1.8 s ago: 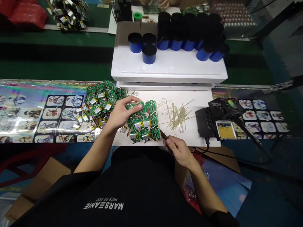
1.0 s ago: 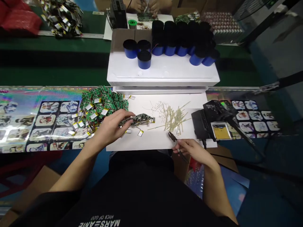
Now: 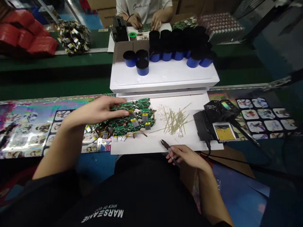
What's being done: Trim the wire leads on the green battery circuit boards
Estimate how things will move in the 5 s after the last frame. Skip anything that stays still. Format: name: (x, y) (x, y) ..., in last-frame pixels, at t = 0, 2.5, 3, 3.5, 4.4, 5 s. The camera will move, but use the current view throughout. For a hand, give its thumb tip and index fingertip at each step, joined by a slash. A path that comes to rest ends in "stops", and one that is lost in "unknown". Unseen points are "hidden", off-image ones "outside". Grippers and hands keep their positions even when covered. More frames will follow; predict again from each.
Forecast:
green circuit board panel with batteries: (133, 116) (144, 121) (144, 121) (76, 106) (104, 109) (104, 109)
wire cutters: (168, 149) (162, 134) (163, 139) (174, 136) (174, 143) (230, 185)
left hand: (130, 116)/(125, 112) (139, 122)/(141, 120) (139, 121)/(141, 122) (69, 108)/(71, 108) (89, 110)/(84, 115) (156, 138)/(158, 138)
right hand: (170, 146)/(171, 156) (164, 133)/(166, 145) (167, 138)/(170, 152) (176, 132)/(174, 140) (177, 138)/(179, 150) (252, 194)/(237, 199)

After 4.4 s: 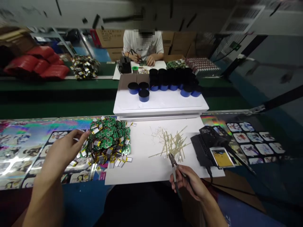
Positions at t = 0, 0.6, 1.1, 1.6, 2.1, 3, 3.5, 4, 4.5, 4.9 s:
wire cutters: (175, 169) (239, 224) (248, 144) hidden hidden hidden hidden hidden hidden hidden
bunch of thin pale board offcut strips: (173, 144) (173, 144) (173, 144) (173, 144) (174, 144) (174, 141) (176, 141) (177, 141) (181, 147) (158, 138)
left hand: (90, 133)/(83, 138) (156, 163)/(158, 163) (155, 160)/(156, 160) (165, 165)/(166, 152) (164, 154)/(164, 143) (172, 155)/(170, 143) (166, 155)/(167, 148) (171, 144)/(172, 139) (168, 139)/(171, 137) (168, 142)/(171, 135)
right hand: (178, 164)/(180, 177) outside (243, 140)/(243, 146) unknown

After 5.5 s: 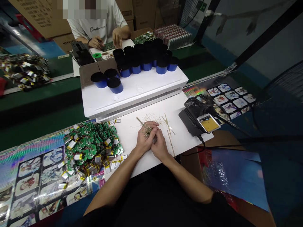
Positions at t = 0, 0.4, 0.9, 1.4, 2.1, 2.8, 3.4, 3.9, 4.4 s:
bunch of thin pale board offcut strips: (148, 132) (148, 134) (146, 131) (148, 135) (147, 131) (155, 127) (159, 125) (156, 125) (150, 123)
left hand: (155, 128)/(158, 129) (154, 129)/(157, 131) (154, 144)/(149, 119) (133, 124)/(142, 119) (146, 129)/(152, 126) (150, 125)/(156, 123) (155, 133)/(159, 121) (159, 138)/(158, 139) (156, 128)/(147, 135)
right hand: (150, 136)/(149, 129) (146, 136)/(144, 130) (141, 132)/(143, 133) (139, 133)/(146, 138) (141, 127)/(143, 132) (145, 125)/(149, 121) (152, 118)/(150, 127) (149, 120)/(148, 126) (152, 126)/(153, 124)

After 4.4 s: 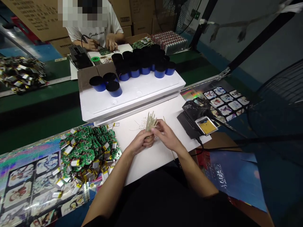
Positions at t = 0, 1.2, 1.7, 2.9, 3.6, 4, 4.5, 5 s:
bunch of thin pale board offcut strips: (150, 126) (140, 124) (140, 124) (143, 125) (148, 127) (147, 128) (150, 131) (156, 104)
left hand: (155, 131)/(146, 138) (149, 123)/(141, 132) (149, 124)/(141, 132) (152, 125)/(145, 132) (157, 132)/(152, 137) (153, 128)/(152, 137) (158, 134)/(150, 142) (148, 129)/(149, 129)
right hand: (152, 129)/(152, 127) (170, 132)/(171, 131) (170, 133)/(171, 132) (167, 129)/(168, 130) (151, 131)/(152, 130) (153, 130)/(151, 130) (142, 133)/(141, 129) (148, 90)/(149, 103)

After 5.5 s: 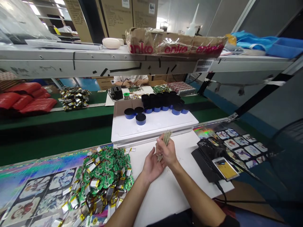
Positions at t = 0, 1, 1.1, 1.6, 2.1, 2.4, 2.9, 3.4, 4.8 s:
bunch of thin pale board offcut strips: (163, 146) (159, 153) (159, 153) (165, 152) (168, 184) (162, 175) (158, 166) (151, 163) (151, 163)
left hand: (157, 147)/(161, 150) (154, 148)/(155, 149) (154, 147)/(156, 148) (153, 145)/(161, 146) (174, 162)/(171, 174) (159, 148)/(159, 160) (148, 154)/(157, 165) (146, 149)/(149, 165) (149, 147)/(151, 149)

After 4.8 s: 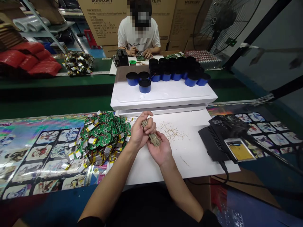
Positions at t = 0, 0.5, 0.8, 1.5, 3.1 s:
bunch of thin pale board offcut strips: (151, 132) (149, 138) (150, 141) (162, 175) (177, 196)
left hand: (149, 114)/(152, 116) (142, 110)/(138, 124) (145, 112)/(141, 125) (181, 151)/(159, 164) (182, 158)/(172, 177)
right hand: (154, 130)/(156, 131) (148, 146)/(153, 151) (146, 147)/(149, 153) (146, 180)/(157, 190) (173, 205)/(169, 218)

